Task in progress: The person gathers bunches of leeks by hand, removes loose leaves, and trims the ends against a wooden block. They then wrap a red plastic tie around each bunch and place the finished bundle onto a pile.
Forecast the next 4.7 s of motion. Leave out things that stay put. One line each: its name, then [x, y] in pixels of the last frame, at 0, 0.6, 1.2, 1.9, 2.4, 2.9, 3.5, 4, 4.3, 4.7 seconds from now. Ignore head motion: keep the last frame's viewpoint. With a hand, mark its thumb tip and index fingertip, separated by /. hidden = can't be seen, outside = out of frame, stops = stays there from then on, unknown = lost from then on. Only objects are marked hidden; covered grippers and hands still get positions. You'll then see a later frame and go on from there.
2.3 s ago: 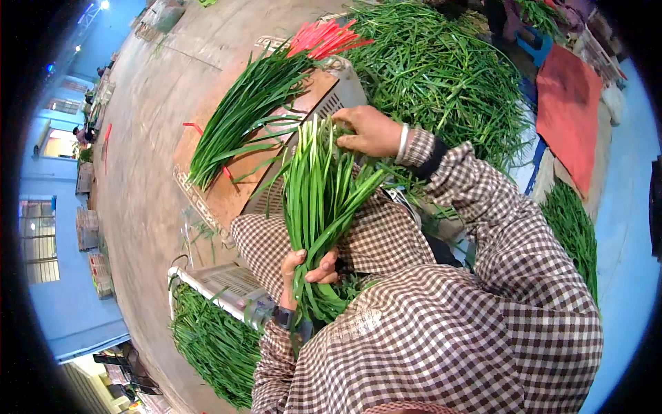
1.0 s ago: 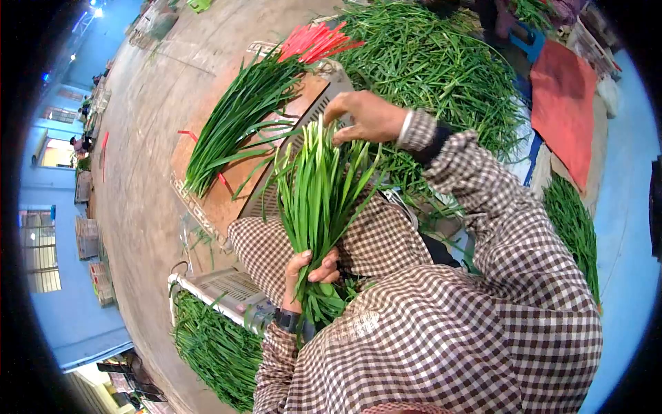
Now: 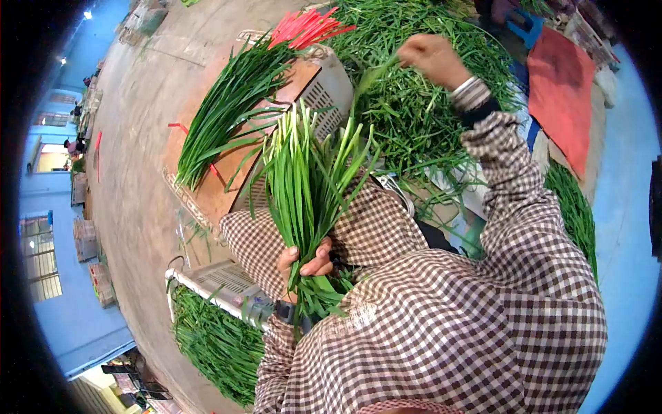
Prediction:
left hand: [293, 246]/[318, 226] [298, 251]/[317, 223] [301, 250]/[319, 240] [303, 248]/[329, 242] [328, 248]/[326, 234] [314, 237]/[306, 223] [318, 234]/[307, 214] [318, 236]/[307, 211] [318, 236]/[306, 213] [310, 227]/[298, 212]
right hand: [402, 53]/[401, 50] [343, 145]/[330, 126] [418, 51]/[430, 58] [306, 127]/[303, 118] [374, 53]/[389, 38] [358, 131]/[346, 110] [369, 126]/[362, 115] [357, 114]/[360, 102] [350, 134]/[352, 114] [350, 128]/[350, 102]

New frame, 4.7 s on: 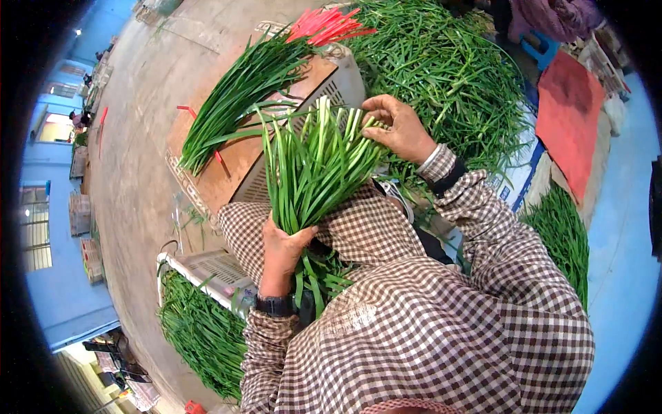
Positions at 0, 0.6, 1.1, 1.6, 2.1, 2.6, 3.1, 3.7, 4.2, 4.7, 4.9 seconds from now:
bunch of green leeks: [307, 184] [310, 183] [312, 183] [313, 181] [312, 180] [313, 182] [316, 183] [323, 183] [321, 187] [315, 189] [308, 184]
left hand: [313, 223]/[303, 206] [315, 226]/[304, 208] [317, 226]/[307, 206] [317, 226]/[304, 201] [316, 224]/[304, 200] [317, 225]/[305, 200] [315, 230]/[306, 202] [314, 231]/[305, 199] [310, 232]/[297, 189] [293, 232]/[289, 186] [270, 216]/[282, 182]
right hand: [363, 129]/[366, 104] [383, 115]/[378, 107] [405, 84]/[411, 77] [370, 89]/[374, 86] [351, 136]/[360, 121] [361, 123]/[361, 113] [419, 53]/[422, 41] [339, 60]/[336, 55] [340, 118]/[335, 110] [440, 50]/[449, 43] [382, 86]/[378, 79]

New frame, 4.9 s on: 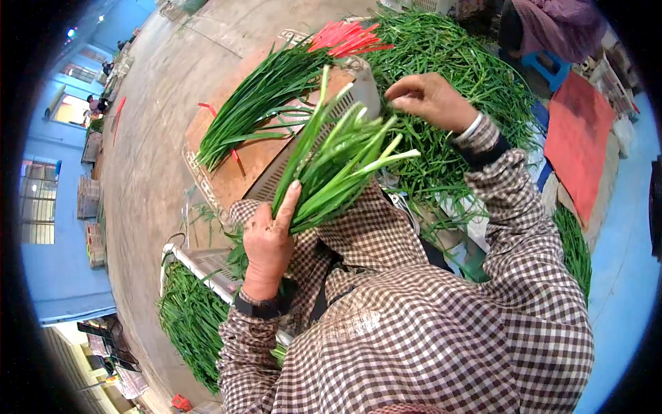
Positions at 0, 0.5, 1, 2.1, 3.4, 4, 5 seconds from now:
left hand: [281, 215]/[296, 182] [280, 214]/[295, 184] [282, 218]/[300, 187] [282, 220]/[283, 177] [290, 223]/[279, 178] [295, 226]/[277, 180] [288, 221]/[280, 194]
right hand: [397, 98]/[394, 92] [378, 164]/[372, 155] [423, 109]/[423, 117] [375, 170]/[379, 160] [383, 142]/[381, 135] [437, 121]/[439, 117] [380, 138]/[380, 137]

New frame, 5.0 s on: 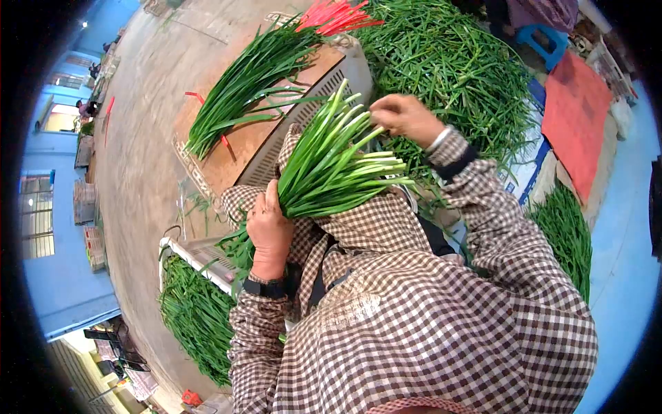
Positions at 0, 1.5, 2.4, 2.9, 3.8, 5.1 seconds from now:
bunch of green leeks: [319, 178] [317, 181] [314, 187] [307, 189] [288, 203] [266, 94]
left hand: [282, 205]/[272, 177] [280, 206]/[272, 173] [277, 206]/[288, 177] [272, 202]/[265, 173] [272, 208]/[268, 190] [250, 170]/[286, 139]
right hand: [373, 114]/[373, 113] [412, 99]/[412, 104] [373, 147]/[377, 133] [371, 121]/[374, 120] [317, 222]/[279, 167] [254, 85]/[238, 95]

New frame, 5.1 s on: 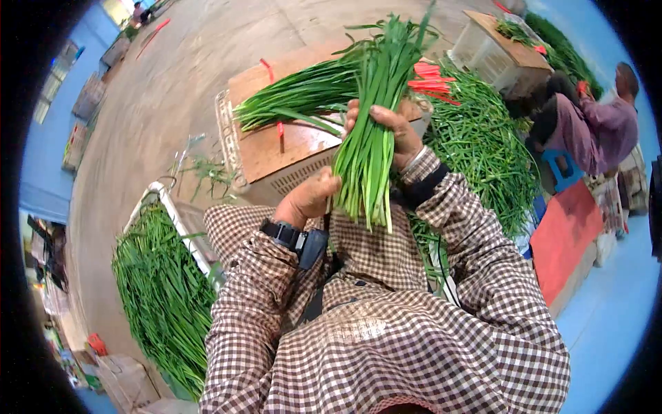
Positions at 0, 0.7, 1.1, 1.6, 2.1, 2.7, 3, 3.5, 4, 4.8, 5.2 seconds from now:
bunch of green leeks: [378, 119] [396, 130] [409, 128] [408, 108] [340, 110] [337, 125] [336, 128] [361, 84] [329, 67] [396, 102] [442, 125]
left hand: [340, 177]/[367, 165] [337, 193]/[337, 183] [281, 187]/[282, 183] [190, 119]/[181, 110] [335, 172]/[357, 171] [347, 162]/[358, 157] [361, 171]/[365, 167] [365, 172]/[363, 127] [351, 110]/[330, 73] [348, 161]/[340, 159] unknown
right hand: [375, 106]/[349, 102] [394, 105]/[374, 104] [415, 100]/[394, 97] [406, 99]/[381, 93] [344, 98]/[324, 112] [346, 140]/[335, 146] [352, 125]/[332, 142] [350, 92]/[333, 82] [309, 116]/[306, 88] [398, 82]/[384, 78] [453, 108]/[444, 105]

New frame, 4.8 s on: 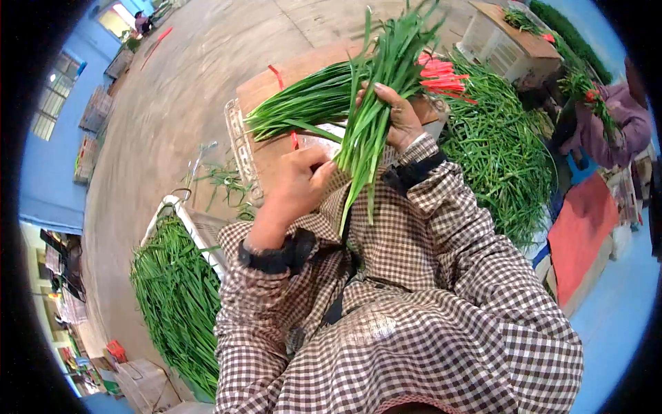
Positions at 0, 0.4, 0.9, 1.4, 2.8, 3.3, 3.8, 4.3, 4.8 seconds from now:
bunch of green leeks: [378, 103] [431, 121] [396, 105] [318, 120] [344, 111] [347, 118] [395, 228] [367, 137] [277, 82]
left hand: [333, 161]/[326, 160] [139, 13]/outside [362, 117]/[378, 119] [338, 143]/[349, 139] [375, 133]/[390, 126] [376, 150]/[376, 146] [377, 247]/[376, 246] [299, 135]/[313, 148] [286, 120]/[301, 128]
right hand: [377, 85]/[364, 83] [440, 103]/[431, 102] [403, 87]/[381, 80] [355, 109]/[351, 124] [414, 122]/[409, 110] [387, 155]/[387, 115] [393, 260]/[361, 199] [380, 135]/[369, 119] [277, 90]/[271, 76]

